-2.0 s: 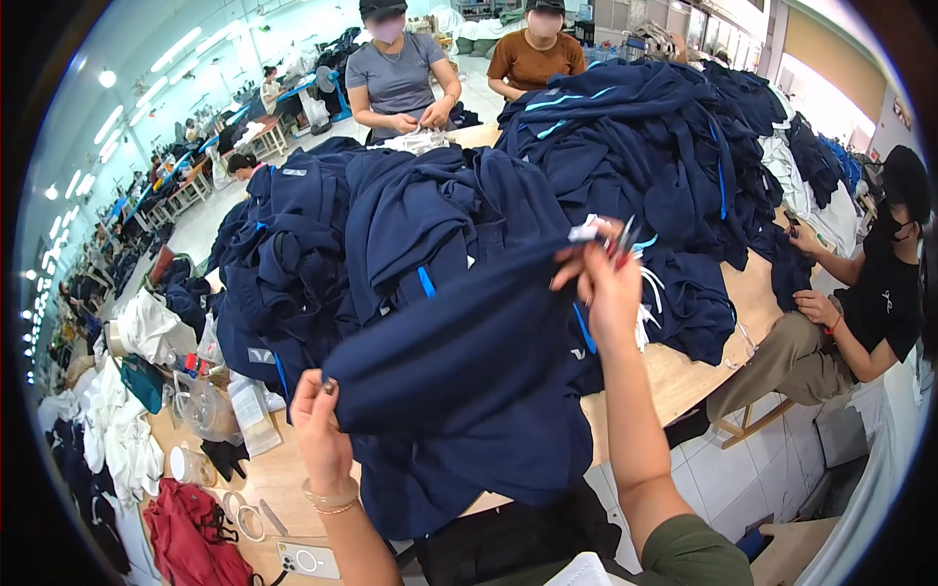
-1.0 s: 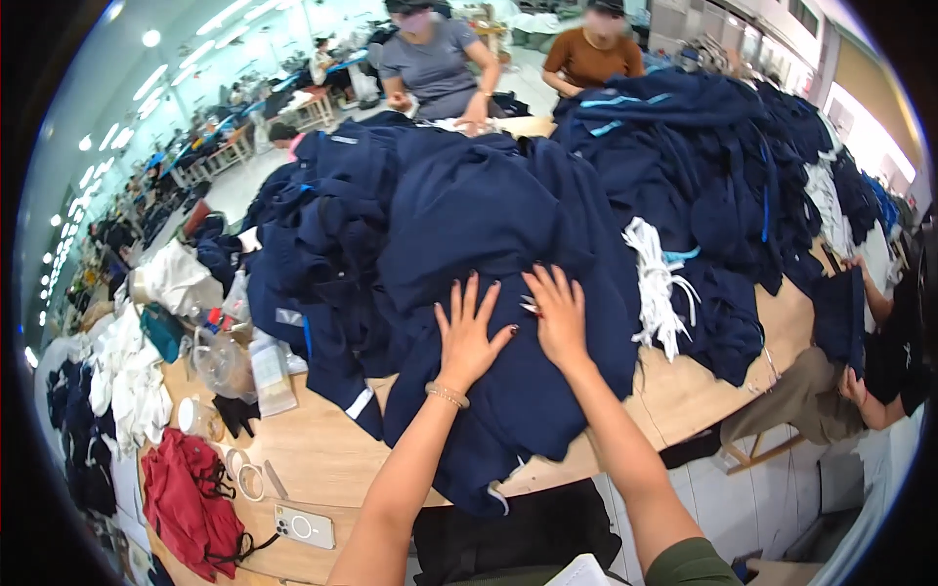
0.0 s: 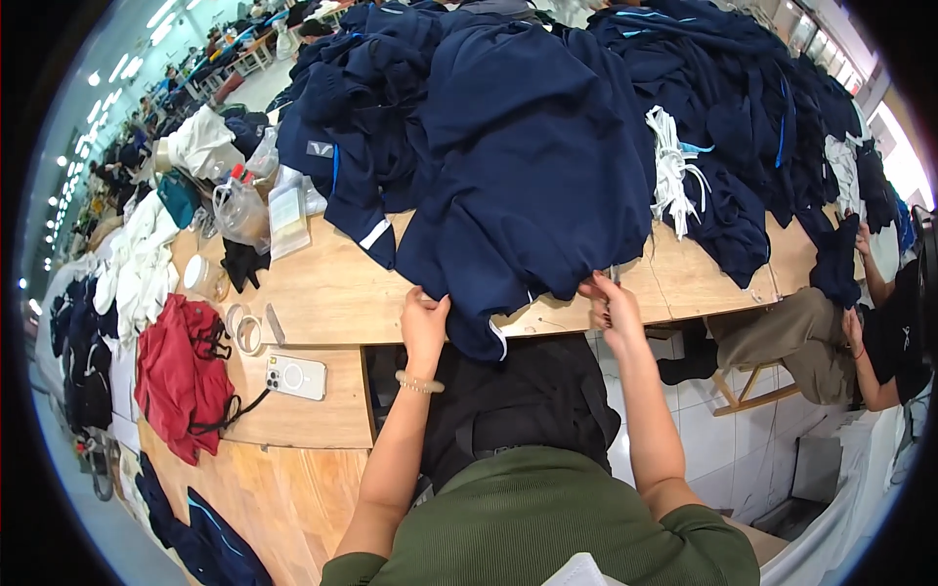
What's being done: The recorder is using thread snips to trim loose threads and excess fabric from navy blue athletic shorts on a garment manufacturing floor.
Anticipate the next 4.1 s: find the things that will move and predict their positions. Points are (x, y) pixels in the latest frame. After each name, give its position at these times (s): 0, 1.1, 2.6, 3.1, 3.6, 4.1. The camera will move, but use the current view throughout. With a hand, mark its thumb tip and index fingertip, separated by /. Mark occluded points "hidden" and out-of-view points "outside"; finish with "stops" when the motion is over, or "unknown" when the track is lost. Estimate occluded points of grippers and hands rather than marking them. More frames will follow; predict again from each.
navy shorts with white stripe: (520, 198) (502, 217) (490, 275) (484, 278) (486, 280) (498, 281)
red-handled thread snips: (613, 278) (709, 189) (609, 209) (608, 210) (608, 208) (686, 267)
left hand: (443, 297)/(420, 288) (245, 274)/(248, 248) (369, 259)/(363, 248) (370, 260)/(364, 250) (368, 262)/(363, 251) (369, 269)/(368, 251)
right hand: (599, 276)/(595, 281) (675, 194)/(678, 181) (597, 224)/(609, 212) (598, 223)/(609, 212) (598, 220)/(607, 213) (683, 287)/(691, 274)

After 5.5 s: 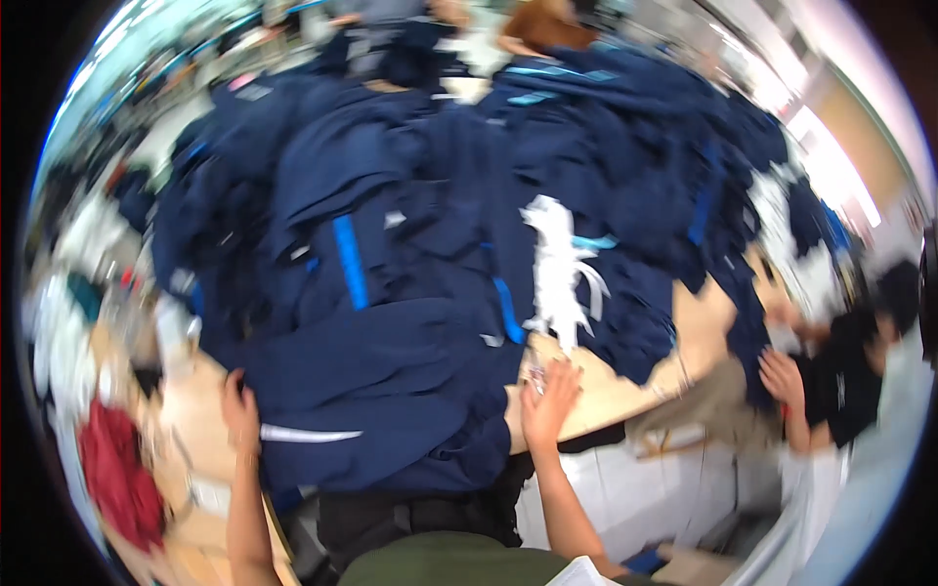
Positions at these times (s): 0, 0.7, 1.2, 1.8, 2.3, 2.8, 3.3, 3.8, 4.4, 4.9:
left hand: (242, 391)/(239, 373) (250, 391)/(246, 376) (251, 398)/(240, 382) (342, 499)/(346, 500) (336, 447)/(339, 444) (359, 462)/(364, 460) (338, 442)/(344, 441) (323, 394)/(328, 392) (306, 377)/(311, 373) (324, 498)/(327, 493)
right hand: (527, 386)/(555, 360) (538, 386)/(563, 363) (577, 397)/(601, 380) (501, 370)/(506, 345) (275, 387)/(271, 402) (319, 182)/(322, 181) (339, 197)/(341, 191) (330, 206)/(334, 199) (312, 215)/(315, 204) (528, 274)/(519, 259)

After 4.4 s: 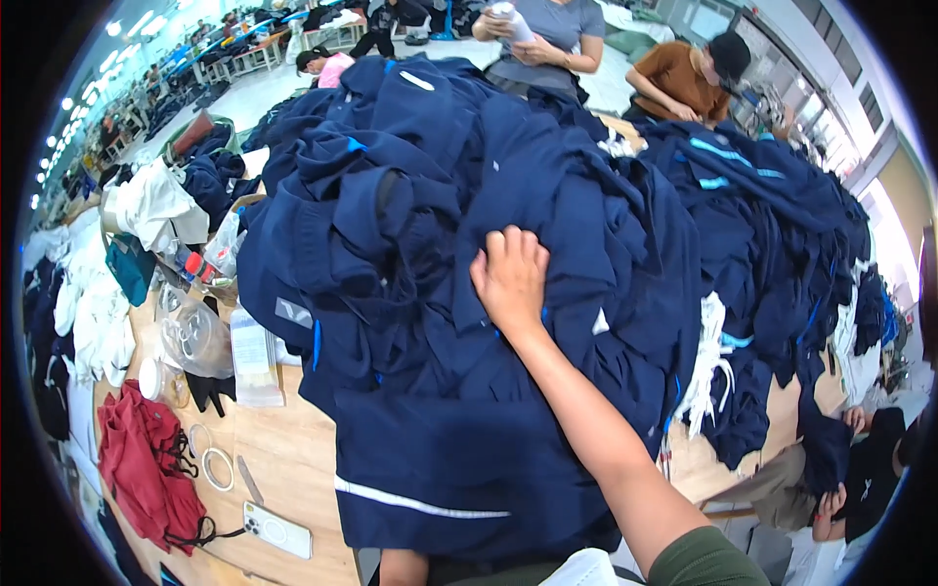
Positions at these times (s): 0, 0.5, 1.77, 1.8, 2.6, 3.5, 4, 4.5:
navy shorts with white stripe: (469, 472) (469, 472) (482, 455) (482, 455) (486, 448) (549, 438) (554, 452) (551, 455)
red-handled thread snips: (665, 461) (665, 461) (641, 461) (641, 461) (713, 456) (722, 381) (713, 412) (712, 414)
left hand: (398, 406)/(400, 400) (397, 530)/(395, 523) (587, 474)/(586, 459) (588, 473)/(587, 459) (603, 490)/(603, 479) (577, 429)/(571, 408) (618, 431)/(629, 416) (618, 422)/(629, 419)
right hand: (481, 257)/(490, 247) (714, 381)/(709, 365) (623, 457)/(624, 438) (623, 455)/(624, 438) (692, 440)/(687, 437) (665, 355)/(659, 352) (662, 385)/(655, 382) (659, 390)/(655, 390)

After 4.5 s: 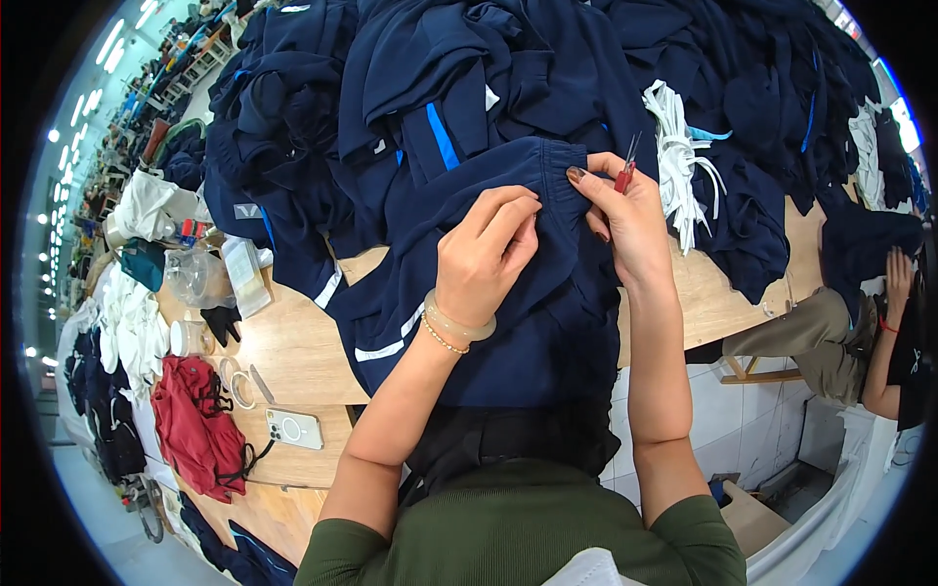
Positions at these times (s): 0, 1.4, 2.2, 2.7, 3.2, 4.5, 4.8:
navy shorts with white stripe: (506, 286) (482, 280) (468, 316) (483, 322) (487, 305) (488, 293) (484, 305)
red-handled thread snips: (626, 171) (591, 197) (671, 246) (644, 298) (650, 274) (665, 236) (680, 236)
left hand: (525, 213)/(530, 204) (539, 208)/(540, 195) (323, 333)/(320, 328) (353, 325)/(337, 327) (325, 312)/(327, 313) (372, 308)/(364, 319) (314, 298)/(319, 299)
right hand: (574, 172)/(576, 176) (598, 210)/(606, 191) (654, 241)/(643, 251) (623, 308)/(623, 302) (626, 287)/(632, 288) (649, 238)/(641, 238) (666, 232)/(657, 232)

